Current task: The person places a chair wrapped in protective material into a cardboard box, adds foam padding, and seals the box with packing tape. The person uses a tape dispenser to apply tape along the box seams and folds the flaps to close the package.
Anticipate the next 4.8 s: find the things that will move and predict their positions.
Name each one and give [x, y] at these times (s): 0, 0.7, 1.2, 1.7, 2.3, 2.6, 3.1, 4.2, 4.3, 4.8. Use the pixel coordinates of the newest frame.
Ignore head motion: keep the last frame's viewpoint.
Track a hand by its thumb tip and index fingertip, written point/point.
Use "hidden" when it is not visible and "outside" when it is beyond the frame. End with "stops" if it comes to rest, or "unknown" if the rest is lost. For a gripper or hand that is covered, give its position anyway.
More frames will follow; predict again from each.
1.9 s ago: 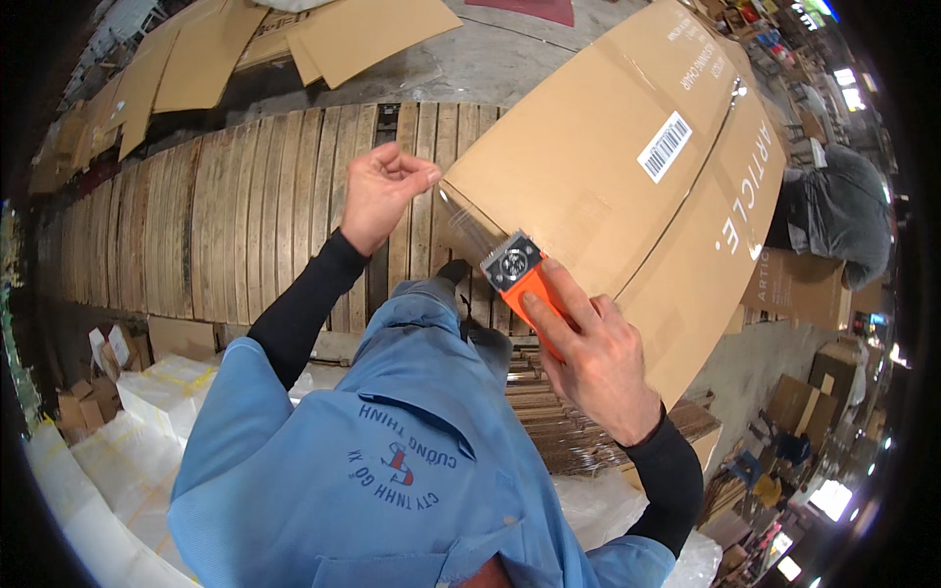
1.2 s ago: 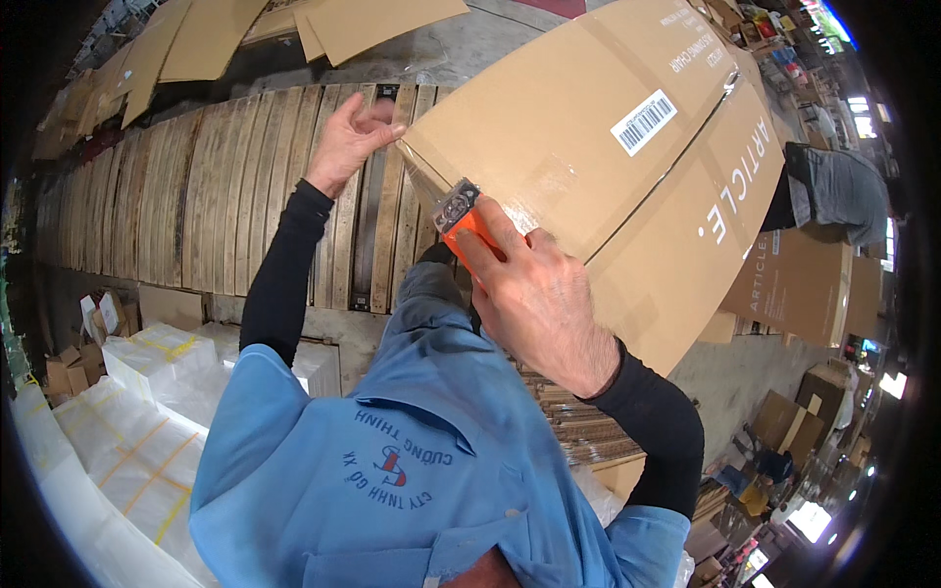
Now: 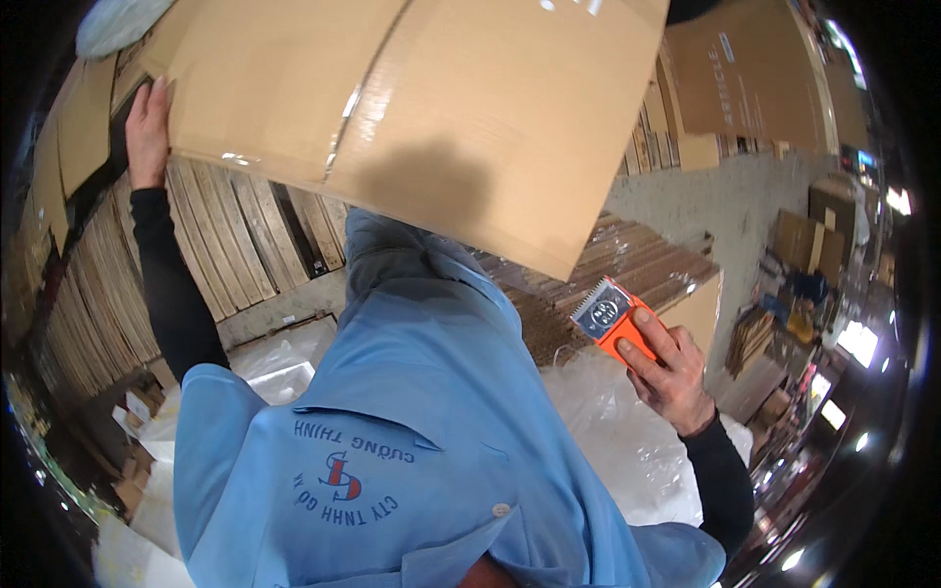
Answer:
orange tape dispenser with tape roll: [620, 326] [615, 327] [688, 176] [641, 197] [291, 188] [300, 143] [536, 74] outside outside hidden
closed ARTICLE cardboard box: [426, 103] [426, 103] [426, 103] [426, 103] [353, 6] outside [366, 4] [372, 2] outside outside
left hand: [159, 83]/[156, 80] [138, 130]/[157, 98] [343, 170]/[311, 131] [231, 184]/[166, 154] [123, 27]/[142, 19] [124, 127]/[132, 121] [142, 226]/[140, 223] [244, 165]/[249, 179] [279, 142]/[275, 171] [474, 36]/[440, 69]
right hand: [636, 363]/[618, 343] [630, 337]/[624, 311] [682, 207]/[697, 175] [634, 217]/[647, 187] [295, 223]/[335, 163] [304, 177]/[355, 106] [539, 101]/[576, 58] [698, 8]/outside outside unknown

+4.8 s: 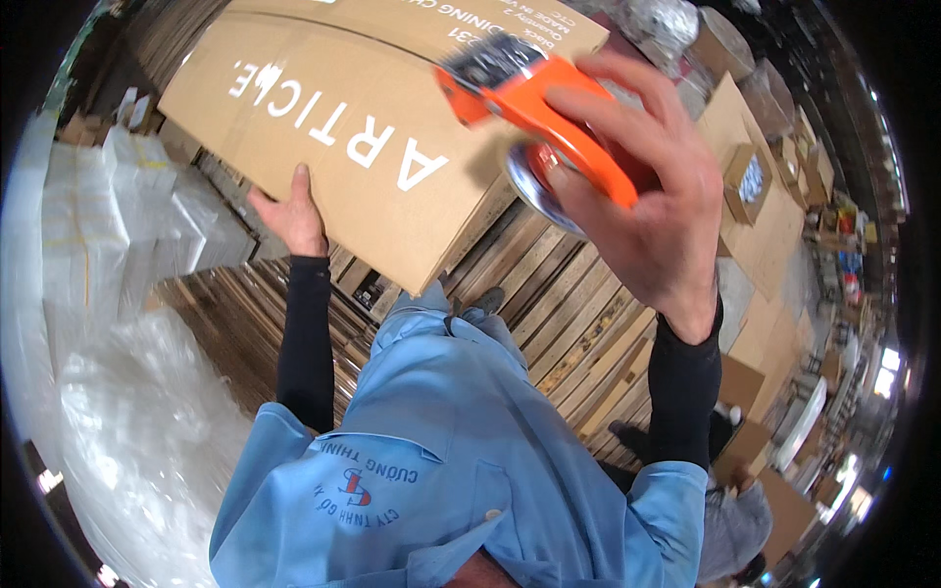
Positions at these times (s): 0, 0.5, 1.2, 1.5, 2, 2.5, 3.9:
orange tape dispenser with tape roll: [541, 125] [471, 198] [549, 249] [580, 228] [477, 90] [555, 165] [519, 18]
closed ARTICLE cardboard box: [375, 118] [402, 111] stops
left hand: [301, 168]/[266, 170] [303, 163]/[268, 163] [440, 244]/[463, 209] [514, 282]/[518, 250] [385, 115]/[356, 88] [507, 186]/[497, 138] [513, 115]/[477, 92]
right hand: [579, 167]/[551, 92] [491, 213]/[483, 197] [495, 241]/[500, 240] [584, 225]/[576, 207] [474, 67]/[478, 60] [578, 199]/[561, 171] [517, 7]/outside

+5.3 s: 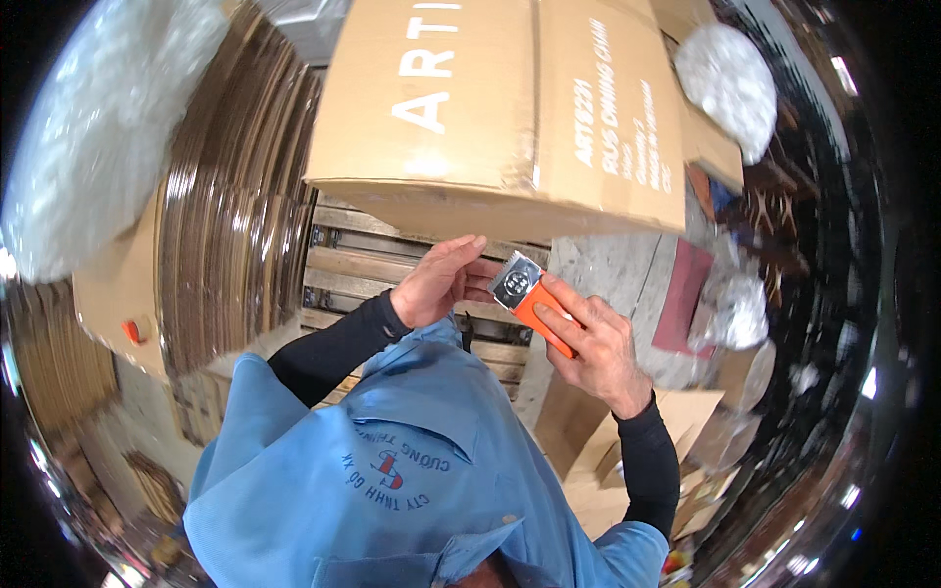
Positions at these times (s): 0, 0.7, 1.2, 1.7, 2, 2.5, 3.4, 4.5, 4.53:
orange tape dispenser with tape roll: [535, 301] [449, 244] [496, 251] [475, 193] [442, 178] [440, 174] [688, 223] [709, 232] [717, 224]
left hand: [486, 240]/[505, 252] [386, 250]/[378, 245] [423, 270]/[419, 264] [313, 193]/[315, 219] [308, 161]/[306, 176] [268, 141]/[226, 148] [300, 130]/[269, 132] [313, 125]/[281, 161] [319, 125]/[280, 161]
right hand: [559, 342]/[542, 309] [517, 247]/[469, 255] [559, 237]/[517, 256] [547, 209]/[483, 195] [498, 197]/[439, 173] [497, 195]/[439, 168] [722, 243]/[702, 227] [733, 258]/[719, 245] [730, 256]/[722, 247]

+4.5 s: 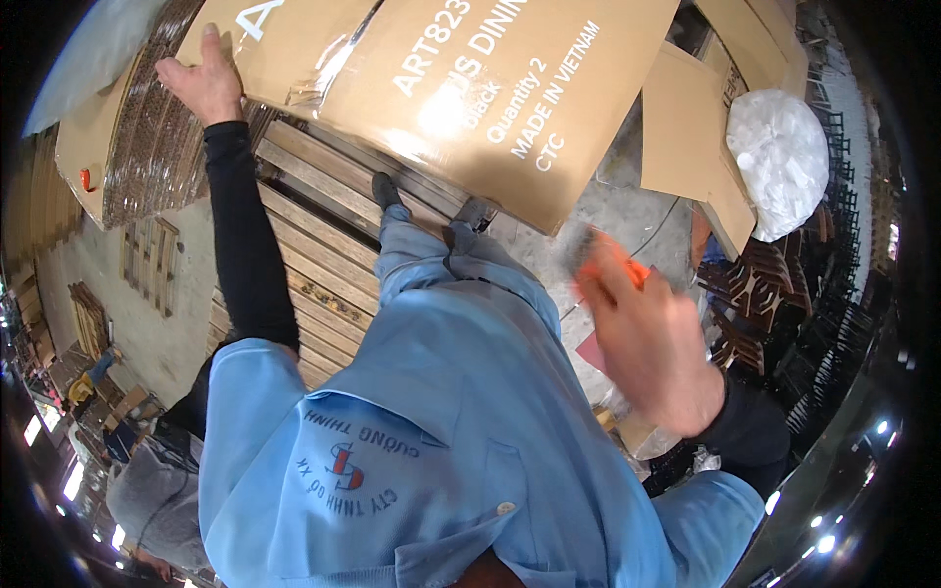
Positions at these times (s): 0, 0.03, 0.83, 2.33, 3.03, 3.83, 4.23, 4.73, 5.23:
orange tape dispenser with tape roll: [607, 265] [635, 263] outside hidden [166, 383] [270, 485] [274, 483] [245, 448] [272, 457]
left hand: [197, 31]/[181, 57] [202, 31]/[181, 57] [515, 173]/[420, 131] [318, 266]/[319, 268] [366, 352]/[379, 350] [349, 410]/[361, 404] [383, 432]/[395, 423] [461, 424]/[471, 421] [474, 426]/[486, 425]
right hand: [625, 317]/[611, 289] [631, 312]/[627, 294] [609, 2]/outside outside [174, 394]/[164, 384] [267, 483]/[273, 486] [273, 483]/[278, 484] [246, 446]/[250, 444] [272, 458]/[275, 454]

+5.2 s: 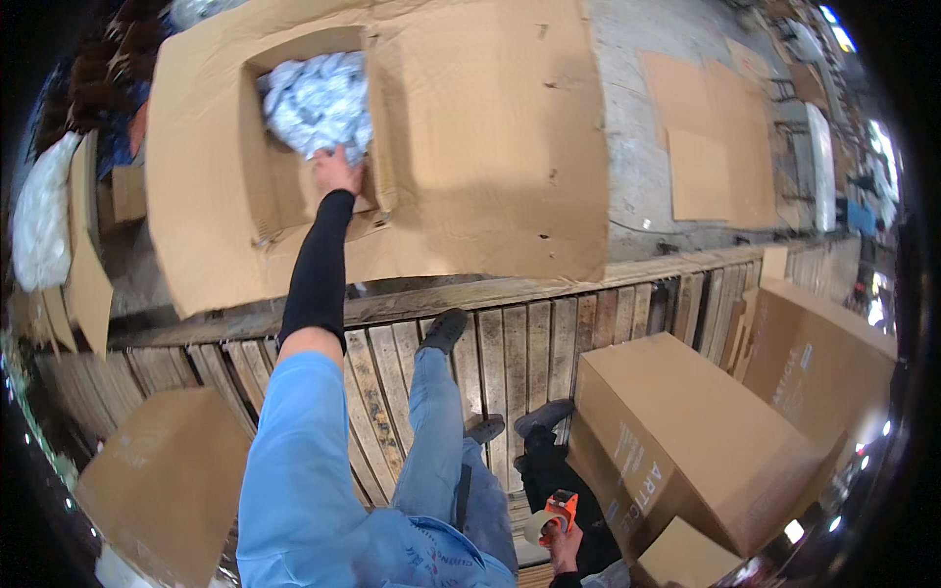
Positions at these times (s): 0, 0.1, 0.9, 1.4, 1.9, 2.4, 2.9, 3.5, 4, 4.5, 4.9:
orange tape dispenser with tape roll: [553, 519] [542, 516] [545, 498] [583, 536] [576, 544] [571, 539] [587, 563] [614, 567] [590, 575] outside outside
small white packet: hidden [326, 156] [536, 210] [798, 480] [728, 491] [692, 457] stops
left hand: [356, 163]/[338, 149] [352, 165]/[344, 156] [630, 269]/[622, 251] [793, 546]/[800, 532] [735, 516]/[744, 507] [720, 503]/[724, 497] [802, 513]/[806, 503] [781, 521]/[787, 512] [706, 569]/[715, 554] [690, 556]/[697, 539] [714, 553]/[723, 535]
right hand: [548, 524]/[551, 512] [540, 524]/[542, 511] [545, 507]/[552, 493] [583, 541]/[594, 529] [575, 549]/[580, 541] [570, 543]/[575, 536] [583, 566]/[594, 560] [612, 572]/[625, 561] [589, 576]/[605, 569] outside/[616, 583] outside/[678, 587]

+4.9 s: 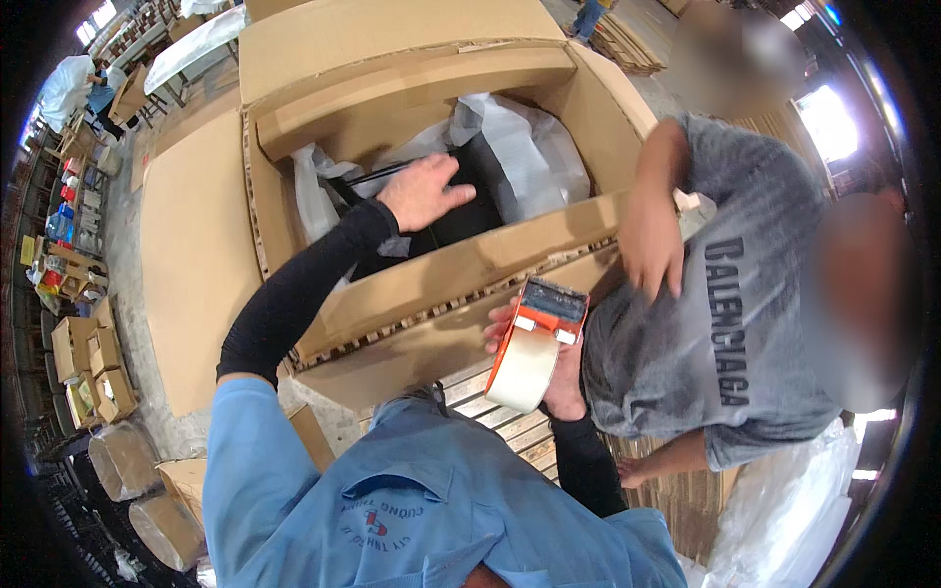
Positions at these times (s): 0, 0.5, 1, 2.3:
orange tape dispenser with tape roll: [535, 343] [624, 196] [611, 200] [462, 232]
left hand: [469, 190]/[446, 171] [451, 102]/[439, 81] [449, 103]/[439, 83] [362, 305]/[349, 323]
right hand: [548, 317]/[506, 301] [613, 198]/[617, 179] [610, 202]/[605, 180] [464, 243]/[431, 218]

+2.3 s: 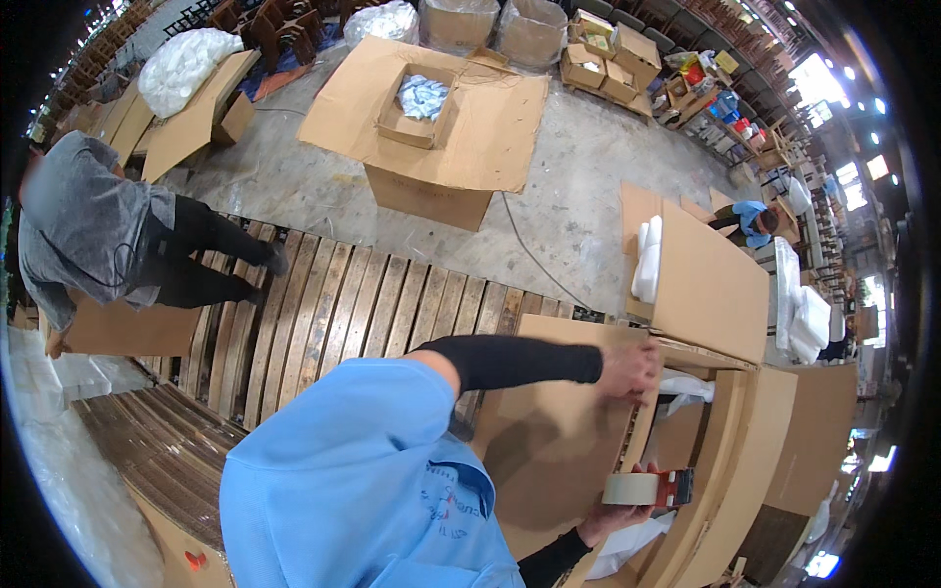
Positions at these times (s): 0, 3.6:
orange tape dispenser with tape roll: [648, 488] [656, 468]
left hand: [646, 405]/[637, 387] [273, 360]/[264, 351]

